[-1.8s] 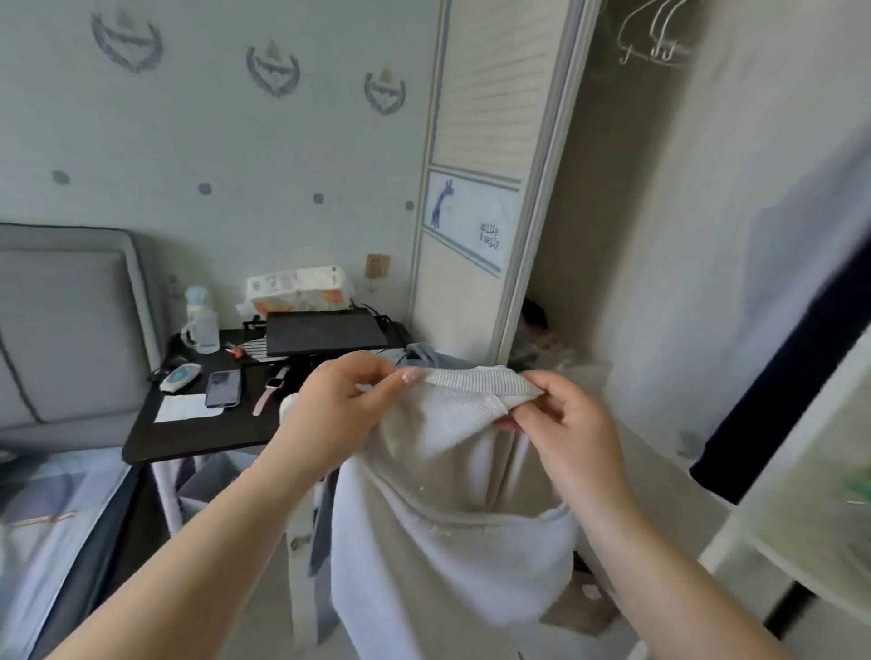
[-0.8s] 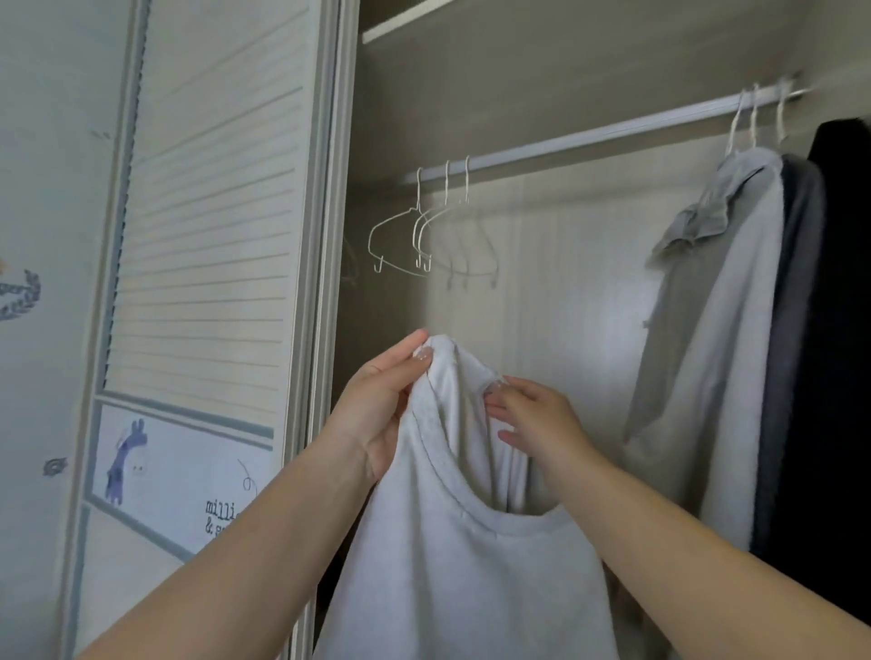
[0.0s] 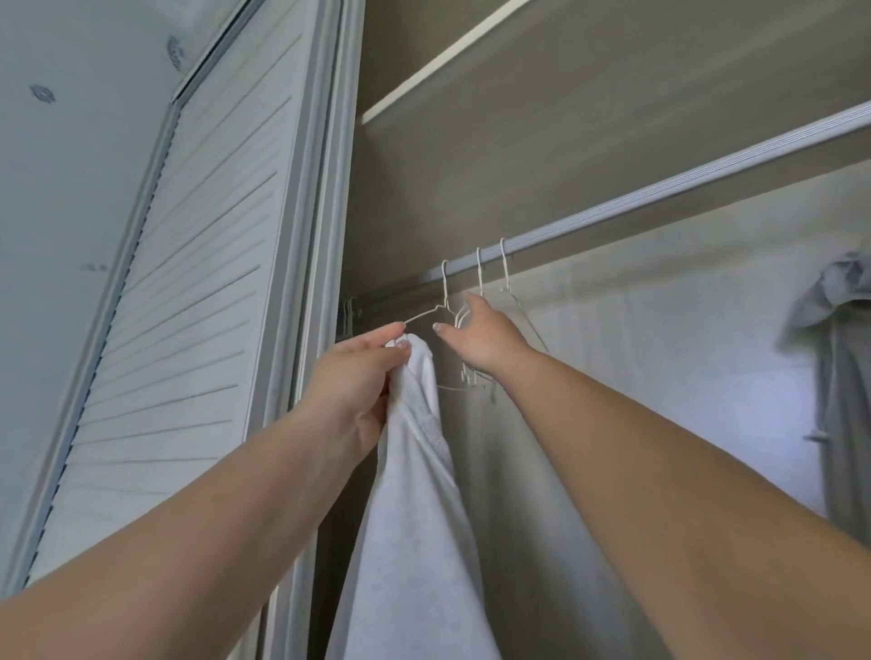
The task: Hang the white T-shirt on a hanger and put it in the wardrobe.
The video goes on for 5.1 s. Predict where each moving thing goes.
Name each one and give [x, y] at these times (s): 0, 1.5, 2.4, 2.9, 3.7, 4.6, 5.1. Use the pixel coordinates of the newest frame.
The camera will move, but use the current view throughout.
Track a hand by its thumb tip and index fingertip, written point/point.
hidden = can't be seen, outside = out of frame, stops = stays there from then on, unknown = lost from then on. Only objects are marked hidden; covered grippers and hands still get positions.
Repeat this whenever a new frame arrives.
white T-shirt: [412, 531] outside hidden hidden hidden hidden hidden
white wire hanger: [506, 333] [671, 640] hidden hidden hidden hidden outside
left hand: [409, 349]/[409, 328] [366, 622]/[426, 612] outside outside outside outside outside
right hand: [435, 322]/[466, 294] outside/[867, 509] outside unknown

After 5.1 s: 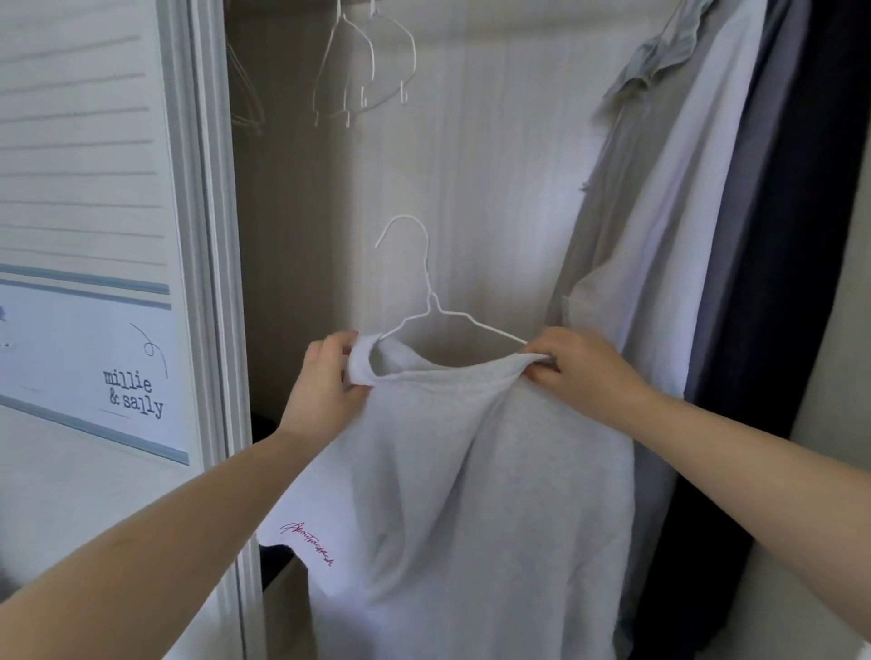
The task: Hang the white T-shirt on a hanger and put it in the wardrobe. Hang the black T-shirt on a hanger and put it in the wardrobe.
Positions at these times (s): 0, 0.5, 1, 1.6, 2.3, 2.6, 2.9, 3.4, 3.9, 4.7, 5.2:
white T-shirt: [463, 510] [461, 498] [465, 505] [434, 512] [444, 420] [494, 319] [564, 227] [609, 151] [657, 160] [544, 297] hidden
white wire hanger: [435, 327] [441, 327] [488, 321] [425, 306] [423, 223] [463, 149] [535, 59] outside outside hidden hidden
left hand: [376, 379]/[362, 337] [317, 339]/[322, 361] [334, 324]/[341, 355] [366, 323]/[359, 343] [358, 236]/[370, 244] [412, 173]/[421, 182] [504, 118]/[494, 101] outside [654, 27]/[652, 8] [361, 267]/[369, 253] outside
right hand: [522, 358]/[523, 361] [528, 366]/[539, 324] [520, 334]/[512, 347] [458, 308]/[454, 329] [516, 246]/[502, 237] [558, 159]/[555, 163] [611, 46]/[600, 38] outside outside [404, 250]/[394, 244] [67, 600]/[25, 583]

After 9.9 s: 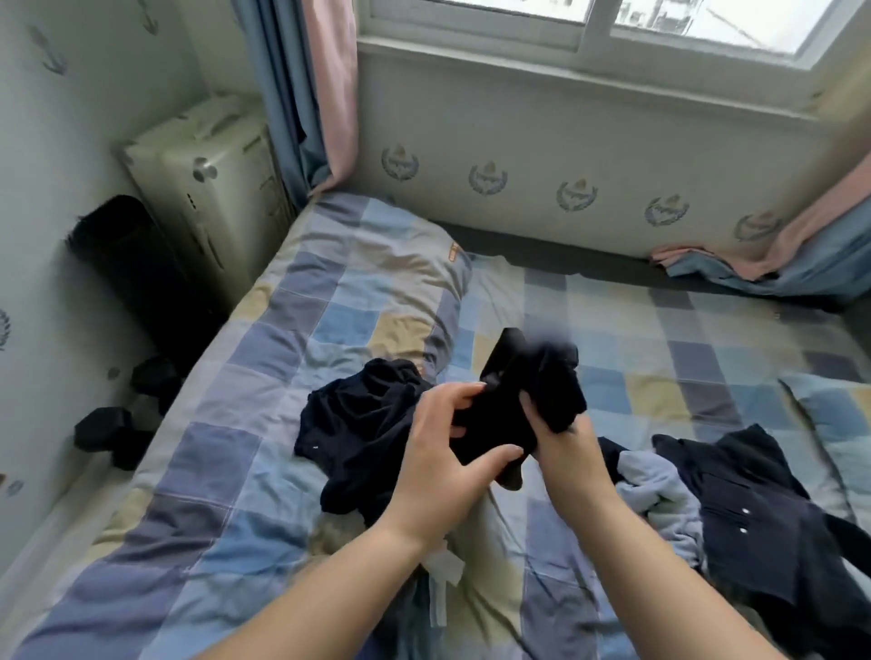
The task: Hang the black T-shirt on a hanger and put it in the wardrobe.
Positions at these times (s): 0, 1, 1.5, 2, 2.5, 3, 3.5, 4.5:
black T-shirt: [510, 401] [439, 470] outside hidden hidden hidden hidden hidden
left hand: [521, 448]/[492, 390] [400, 381]/[383, 361] [592, 500]/[789, 376] unknown
right hand: [517, 389]/[509, 397] [749, 325]/[759, 339] unknown

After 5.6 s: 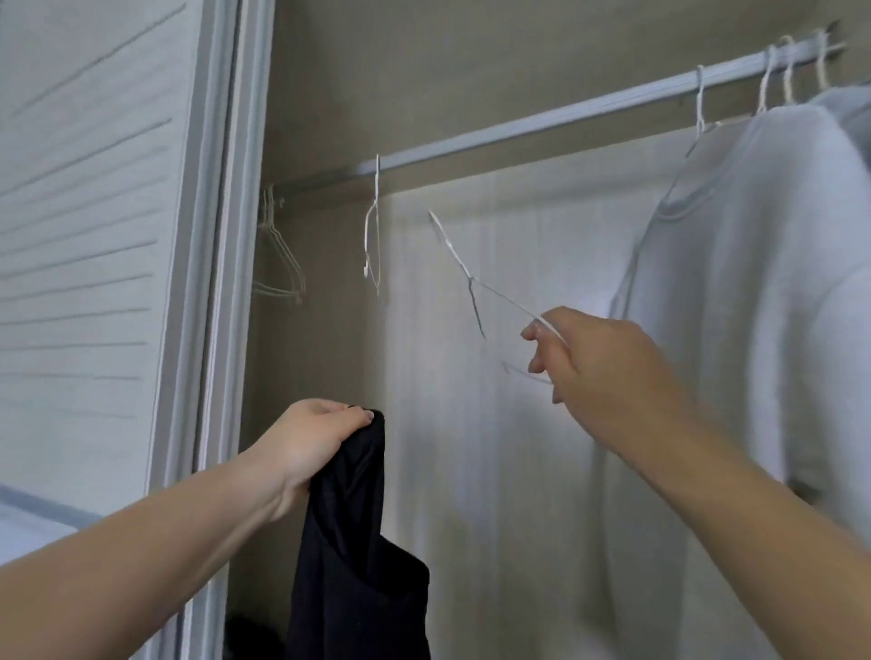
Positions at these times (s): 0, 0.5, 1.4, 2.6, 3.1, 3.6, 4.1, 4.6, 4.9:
white wire hanger: [497, 324] [383, 562] outside outside outside outside outside [641, 626] [600, 443]
black T-shirt: [354, 572] outside outside outside outside outside outside outside outside
left hand: [372, 419]/[362, 448] [260, 573]/[302, 546] [311, 642]/[359, 635] [323, 481]/[314, 542] [327, 545]/[333, 574] outside outside [456, 601]/[389, 614] [454, 466]/[414, 500]
right hand: [539, 319]/[523, 337] [614, 512]/[555, 533] unknown

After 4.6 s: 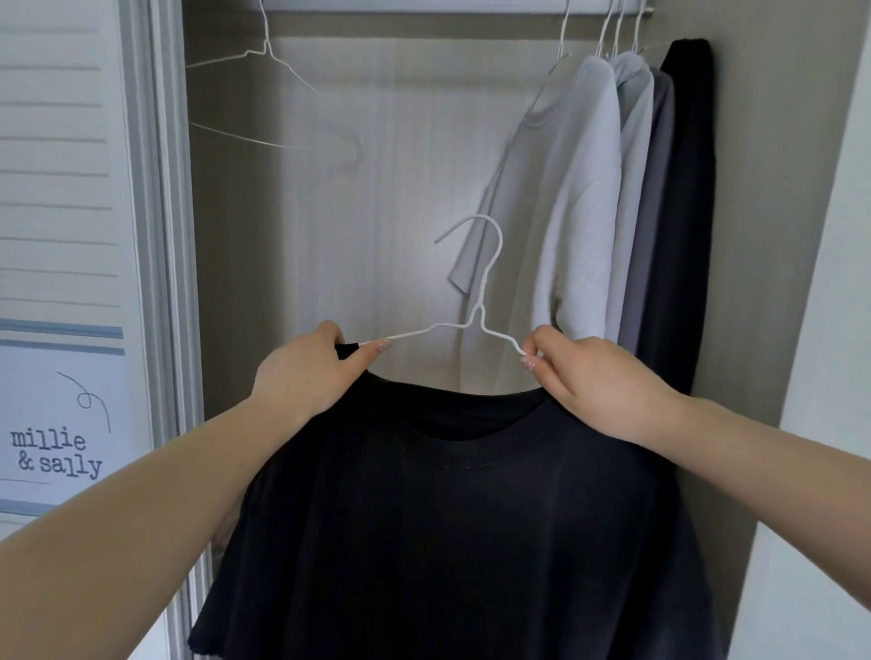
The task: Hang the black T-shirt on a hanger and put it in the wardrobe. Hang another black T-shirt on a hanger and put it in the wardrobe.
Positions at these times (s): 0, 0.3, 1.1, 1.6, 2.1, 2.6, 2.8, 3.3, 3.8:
white wire hanger: [470, 333] [461, 254] [535, 47] [538, 47] [531, 70] hidden hidden hidden hidden
black T-shirt: [463, 531] [474, 445] [526, 216] [519, 185] [519, 194] [485, 233] hidden hidden hidden
left hand: [383, 334]/[338, 356] [381, 268]/[347, 300] [445, 133]/[422, 129] [453, 115]/[438, 121] [447, 146]/[438, 154] [313, 257]/[303, 265] [104, 386]/[80, 400] unknown
right hand: [524, 357]/[528, 358] [513, 259]/[517, 262] [569, 36]/[574, 56] [574, 36]/[568, 36] [545, 42]/[541, 33] [306, 134]/[308, 143] [122, 212]/[110, 222] unknown

